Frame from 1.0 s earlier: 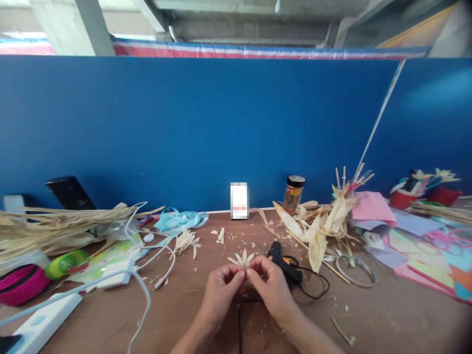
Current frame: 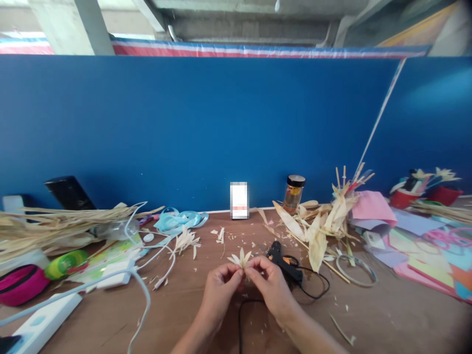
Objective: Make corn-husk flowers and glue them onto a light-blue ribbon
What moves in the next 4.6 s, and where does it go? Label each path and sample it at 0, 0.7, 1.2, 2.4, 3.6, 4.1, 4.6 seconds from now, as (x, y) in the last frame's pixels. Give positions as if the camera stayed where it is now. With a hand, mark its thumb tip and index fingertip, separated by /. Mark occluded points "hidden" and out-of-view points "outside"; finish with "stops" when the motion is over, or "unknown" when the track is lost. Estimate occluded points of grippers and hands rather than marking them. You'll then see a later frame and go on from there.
small corn-husk flower: (241, 261) (243, 261) (243, 262) (243, 261) (235, 258) (209, 245) (219, 246)
single corn-husk petal: hidden hidden hidden hidden (248, 260) (240, 278) (242, 281)
left hand: (244, 271)/(244, 275) (246, 272)/(248, 275) (245, 273)/(244, 275) (246, 272)/(245, 274) (238, 265)/(238, 270) (215, 253)/(214, 253) (226, 257)/(226, 257)
right hand: (247, 268)/(247, 272) (247, 268)/(249, 270) (246, 269)/(250, 271) (249, 269)/(249, 270) (250, 265)/(249, 268) (249, 281)/(246, 274) (250, 278)/(245, 281)

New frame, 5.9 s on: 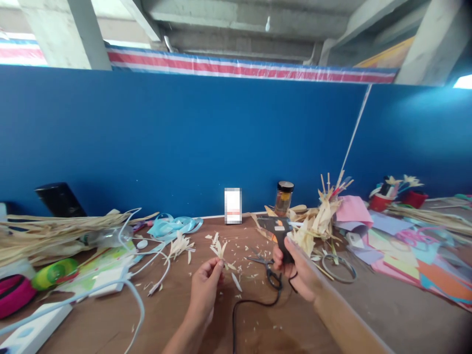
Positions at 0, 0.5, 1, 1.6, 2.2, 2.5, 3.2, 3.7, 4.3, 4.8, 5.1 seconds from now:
black hot glue gun: (281, 237) (255, 255) (252, 269) (251, 270) (251, 269) (250, 268) (251, 269) (250, 269) (265, 257) (331, 270) (341, 276)
left hand: (224, 261)/(224, 263) (225, 262)/(225, 264) (228, 263)/(229, 268) (228, 263)/(230, 269) (228, 263)/(230, 270) (227, 264)/(230, 270) (227, 262)/(229, 268) (229, 264)/(231, 269) (226, 262)/(228, 268) (225, 263)/(225, 263) (224, 262)/(224, 263)
right hand: (285, 238)/(277, 242) (257, 265)/(253, 267) (259, 276)/(249, 283) (257, 278)/(249, 291) (256, 278)/(252, 298) (256, 278)/(254, 300) (257, 278)/(255, 303) (256, 279)/(254, 302) (266, 267)/(264, 284) (338, 284)/(344, 279) (344, 285)/(357, 275)

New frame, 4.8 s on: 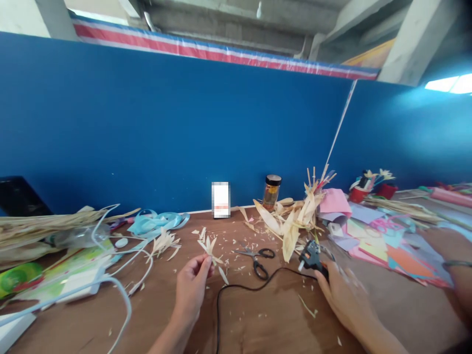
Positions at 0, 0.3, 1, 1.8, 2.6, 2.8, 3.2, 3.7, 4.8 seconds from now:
small corn-husk flower: (209, 249) (207, 248) (204, 246) (214, 253) (219, 256) stops
black hot glue gun: (313, 259) (322, 264) stops
single corn-husk petal: (223, 275) (223, 275) (224, 283) (241, 245) (226, 263) (226, 262) hidden hidden hidden
left hand: (211, 258)/(212, 258) (210, 258)/(211, 258) (207, 257)/(209, 257) (216, 261)/(219, 264) (223, 265)/(225, 266) (222, 265)/(224, 266) (224, 265)/(226, 268) (225, 266)/(227, 271) (222, 265)/(224, 267)
right hand: (319, 272)/(324, 266) (325, 272)/(336, 262) (226, 277)/(225, 276) (243, 244)/(245, 239) (230, 256)/(231, 256) (229, 258)/(233, 258) (226, 261)/(229, 263) stops

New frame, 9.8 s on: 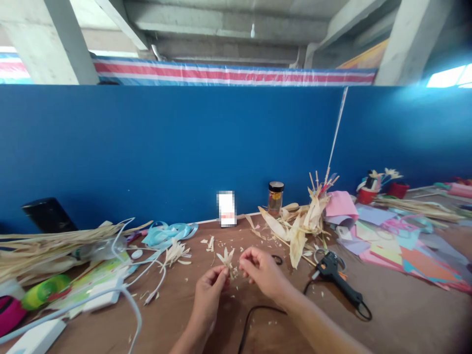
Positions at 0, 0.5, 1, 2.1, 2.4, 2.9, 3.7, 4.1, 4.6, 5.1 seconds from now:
small corn-husk flower: (226, 259) (228, 262) (231, 264) (229, 264) (229, 263) (234, 264) stops
left hand: (227, 270)/(230, 272) (229, 272)/(230, 273) (233, 274)/(235, 278) (231, 275)/(233, 277) (232, 274)/(233, 278) (234, 276)/(236, 276) (236, 277)/(236, 279) stops
right hand: (241, 261)/(241, 264) (234, 274)/(235, 277) (237, 273)/(236, 277) (238, 276)/(232, 274) (238, 273)/(235, 273) (239, 272)/(238, 275) (239, 273)/(237, 277) stops

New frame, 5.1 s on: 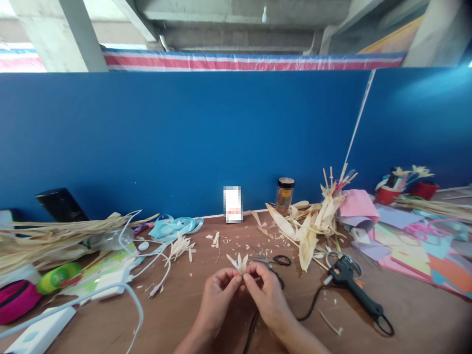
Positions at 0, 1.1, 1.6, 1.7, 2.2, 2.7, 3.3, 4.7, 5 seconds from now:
small corn-husk flower: (240, 265) (237, 265) (235, 261) (235, 260) (230, 260) (233, 259) (230, 259) (232, 261) (228, 259)
left hand: (242, 275)/(242, 282) (238, 276)/(241, 278) (237, 274)/(237, 272) (236, 272)/(237, 272) (234, 272)/(237, 271) (237, 273)/(241, 267) (235, 270)/(240, 266) (234, 271)/(236, 270) (231, 269)/(232, 268)
right hand: (246, 274)/(243, 279) (247, 280)/(238, 275) (245, 279)/(236, 269) (245, 279)/(236, 269) (243, 281)/(234, 267) stops

